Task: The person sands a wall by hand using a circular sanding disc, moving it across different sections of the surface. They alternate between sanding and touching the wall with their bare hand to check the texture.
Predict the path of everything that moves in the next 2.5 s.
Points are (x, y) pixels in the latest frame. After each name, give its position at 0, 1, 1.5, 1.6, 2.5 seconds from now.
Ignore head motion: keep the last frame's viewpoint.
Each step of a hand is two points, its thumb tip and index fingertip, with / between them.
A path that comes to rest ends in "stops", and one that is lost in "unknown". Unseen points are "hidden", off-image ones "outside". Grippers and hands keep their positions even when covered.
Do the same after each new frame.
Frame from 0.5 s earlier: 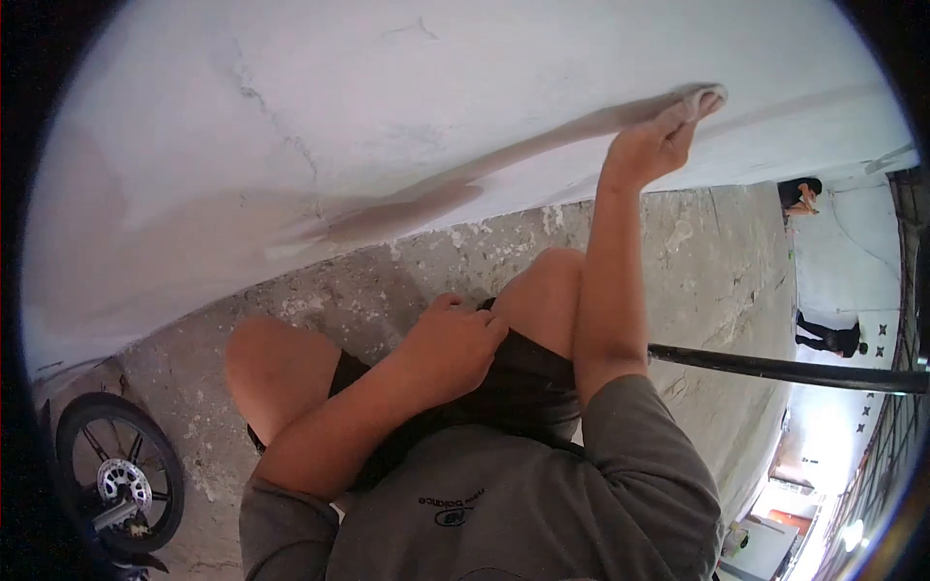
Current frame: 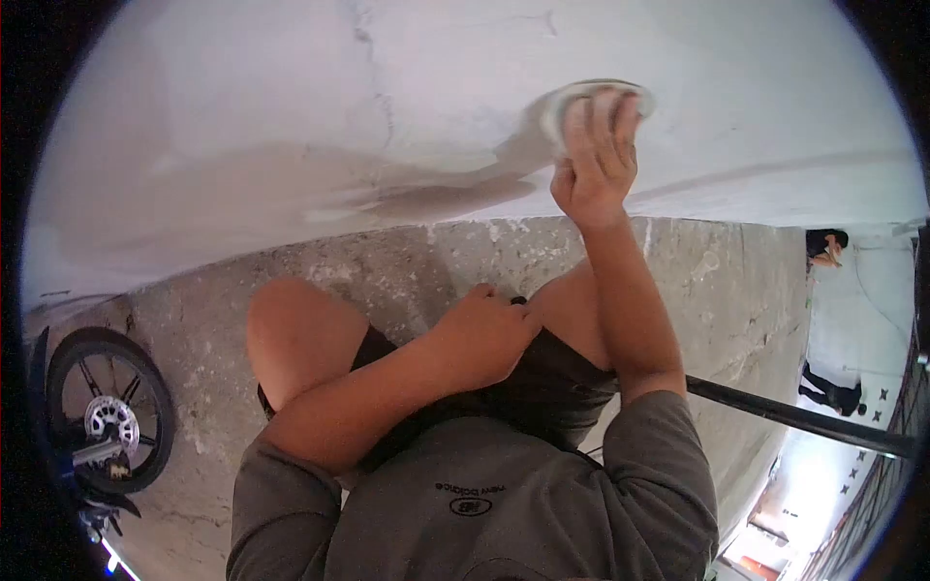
round grey sanding disc: (597, 113) (385, 162) (369, 167) (360, 171) (392, 177)
left hand: (515, 340)/(514, 333) (495, 363)/(491, 358) (496, 367)/(492, 359) (495, 367)/(491, 359) (499, 358)/(497, 347)
right hand: (604, 133)/(621, 91) (395, 191)/(362, 165) (381, 191)/(349, 163) (375, 197)/(342, 170) (403, 209)/(374, 185)

